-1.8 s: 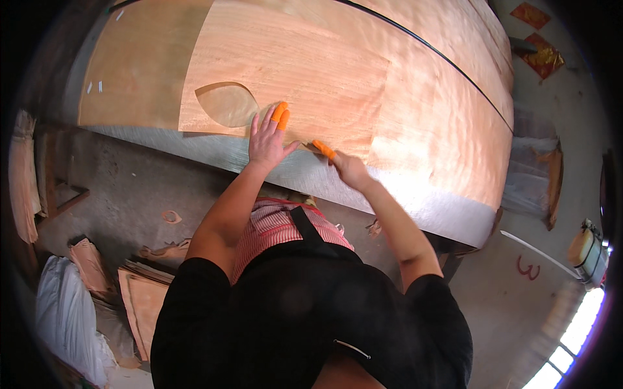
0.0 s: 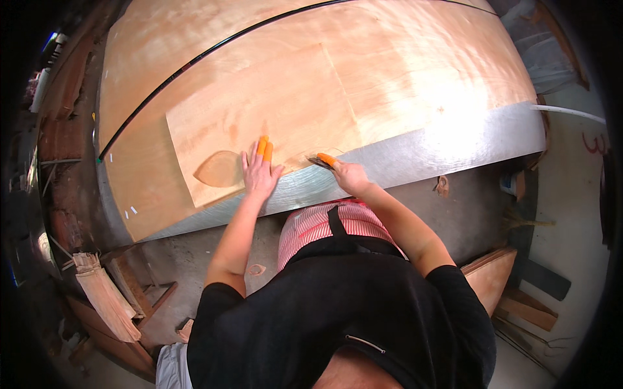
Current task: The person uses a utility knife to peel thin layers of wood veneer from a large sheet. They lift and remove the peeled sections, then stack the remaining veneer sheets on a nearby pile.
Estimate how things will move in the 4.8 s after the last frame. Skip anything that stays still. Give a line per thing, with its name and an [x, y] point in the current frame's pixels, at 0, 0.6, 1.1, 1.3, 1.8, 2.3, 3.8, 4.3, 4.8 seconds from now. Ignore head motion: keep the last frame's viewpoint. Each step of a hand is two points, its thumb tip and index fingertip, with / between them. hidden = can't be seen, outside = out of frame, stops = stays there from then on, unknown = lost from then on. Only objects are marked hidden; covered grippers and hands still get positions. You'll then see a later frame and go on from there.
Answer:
black utility knife: [322, 162] [327, 159] [534, 140] [580, 131] [576, 148] [451, 135] [329, 153] [350, 152] [324, 142]
veneer piece with leaf-shaped cutout: [261, 122] [255, 75] stops
white tape strip: [569, 111] [569, 111] [569, 111] [569, 111] [565, 143] [450, 158] [325, 176] [338, 159] [329, 174]
left hand: [282, 166]/[268, 145] [316, 194]/[311, 170] [318, 191]/[308, 165] [319, 190]/[311, 164] [314, 191]/[305, 166] [317, 190]/[308, 164] [309, 161]/[305, 156] [320, 180]/[308, 162] [324, 177]/[311, 156]
right hand: [337, 169]/[325, 156] [331, 167]/[327, 156] [542, 127]/[541, 117] [585, 112]/[583, 101] [577, 129]/[571, 120] [446, 122]/[441, 119] [323, 169]/[330, 164] [345, 163]/[347, 166] [323, 152]/[327, 153]

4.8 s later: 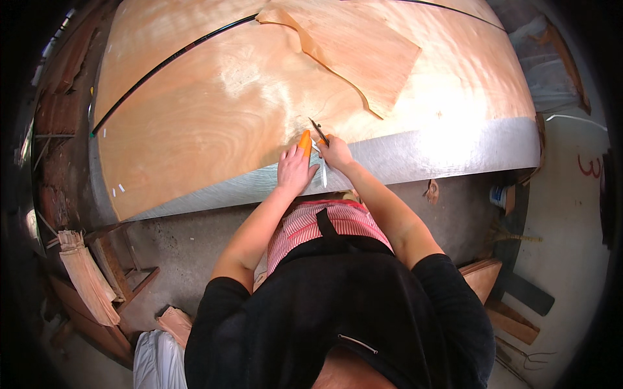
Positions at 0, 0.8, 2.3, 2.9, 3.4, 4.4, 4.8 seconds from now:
black utility knife: [321, 134] [334, 131] [343, 137] [368, 146] [298, 141] [375, 187] [386, 240]
white tape strip: [322, 167] [342, 149] [339, 169] [353, 153] [294, 158] [361, 195] hidden
left hand: [317, 168]/[306, 147] [316, 169]/[309, 147] [332, 171]/[328, 146] [327, 170]/[319, 147] [288, 180]/[276, 161] [254, 172]/[252, 167] [216, 164]/[231, 162]
right hand: [319, 145]/[323, 146] [337, 141]/[342, 140] [335, 148]/[337, 151] [359, 155]/[358, 158] [291, 155]/[295, 157] [370, 199]/[375, 202] [377, 249]/[382, 251]

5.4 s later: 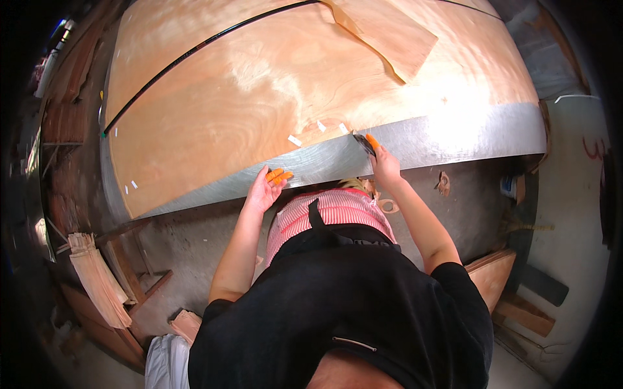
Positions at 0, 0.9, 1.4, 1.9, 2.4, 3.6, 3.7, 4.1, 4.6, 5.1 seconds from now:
black utility knife: [365, 145] [366, 150] [382, 152] [419, 110] [424, 133] [444, 108] [450, 103] [452, 74] [499, 45] [437, 20]
veneer piece with leaf-shaped cutout: [385, 31] [385, 31] [385, 31] [385, 31] [385, 31] [385, 31] [405, 15] [405, 7] [413, 7] [391, 10]
large veneer sheet with patched edge: [307, 73] [312, 71] [329, 71] [368, 63] [391, 55] [323, 5] [323, 5] hidden hidden hidden
left hand: [265, 165]/[279, 170] [245, 143]/[252, 145] [234, 144]/[240, 145] [228, 142]/[234, 142] [227, 154]/[234, 158] [310, 12]/[312, 19] [308, 4]/[311, 9] [343, 1]/outside [405, 8]/[410, 3] outside
right hand: [372, 156]/[376, 151] [373, 158]/[377, 153] [380, 153]/[377, 154] [413, 98]/[411, 107] [416, 124]/[417, 131] [442, 95]/[437, 96] [450, 90]/[446, 93] [448, 62]/[450, 68] [494, 40]/[490, 42] [437, 15]/[432, 11]

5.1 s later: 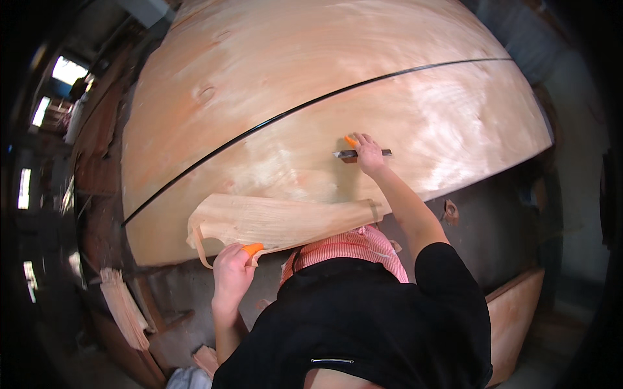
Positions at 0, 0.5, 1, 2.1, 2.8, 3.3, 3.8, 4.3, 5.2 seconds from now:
black utility knife: [362, 154] [366, 170] [360, 192] [344, 170] [305, 148] [273, 176] [250, 181] [284, 133] [266, 151]
veneer piece with leaf-shaped cutout: [287, 222] [272, 232] [273, 252] [244, 229] [247, 197] [248, 196] [251, 201] [243, 198] [243, 199]
left hand: [257, 256]/[256, 250] [235, 263]/[235, 255] [223, 264]/[223, 258] [200, 232]/[201, 233] [221, 165]/[214, 153] [221, 174]/[208, 167] [223, 175]/[214, 165] [228, 173]/[213, 165] [231, 173]/[216, 164]
right hand: [360, 149]/[356, 142] [370, 166]/[363, 146] [356, 196]/[353, 190] [356, 172]/[345, 153] [296, 159]/[304, 159] [280, 182]/[279, 177] [263, 189]/[254, 182] [296, 117]/[277, 137] [278, 149]/[275, 146]

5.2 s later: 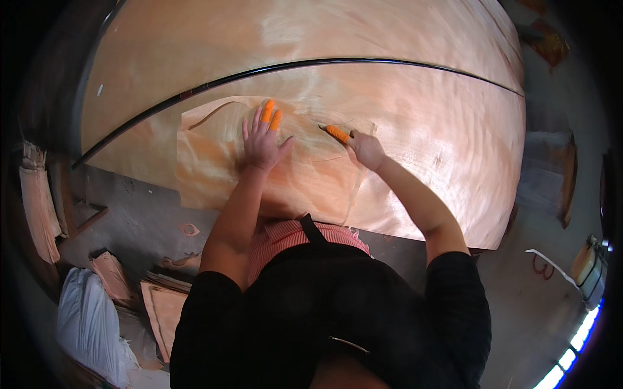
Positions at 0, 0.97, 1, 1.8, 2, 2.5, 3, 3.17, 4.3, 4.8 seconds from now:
black utility knife: [336, 135] [382, 143] [380, 142] [395, 213] [423, 212] [357, 271] [360, 275] [362, 277] [379, 265] [381, 192]
veneer piece with leaf-shaped cutout: [273, 163] [273, 157] [273, 157] [282, 170] [293, 165] [313, 34] [291, 19] stops
left hand: [291, 138]/[279, 113] [289, 136]/[278, 112] [289, 136]/[278, 112] [274, 147]/[272, 111] [271, 113]/[274, 109] [295, 42]/[306, 20] [322, 181]/[331, 154] stops
right hand: [352, 147]/[350, 141] [370, 146]/[384, 138] [369, 145]/[382, 138] [376, 208]/[390, 200] [406, 208]/[412, 206] [350, 276]/[347, 272] [353, 280]/[351, 280] [354, 282]/[350, 282] [371, 267]/[369, 265] [368, 196]/[366, 190]

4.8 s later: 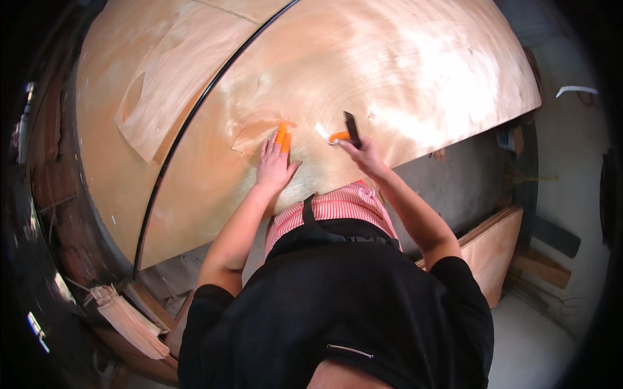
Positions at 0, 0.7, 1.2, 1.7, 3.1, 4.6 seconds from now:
black utility knife: [352, 131] [314, 125] [379, 152] [591, 145] [308, 149] [284, 117]
short white tape strip: [324, 133] [302, 136] [303, 133] [304, 130] hidden hidden
white tape strip: [576, 88] [576, 88] [576, 88] [576, 88] [314, 161] [289, 128]
left hand: [299, 162]/[288, 135] [307, 160]/[296, 132] [311, 172]/[307, 142] [302, 197]/[299, 176] [259, 168]/[243, 152] [255, 164]/[238, 147]
right hand: [341, 144]/[337, 141] [312, 137]/[315, 136] [372, 156]/[369, 156] [588, 121]/[587, 116] [302, 158]/[301, 156] [280, 129]/[283, 132]

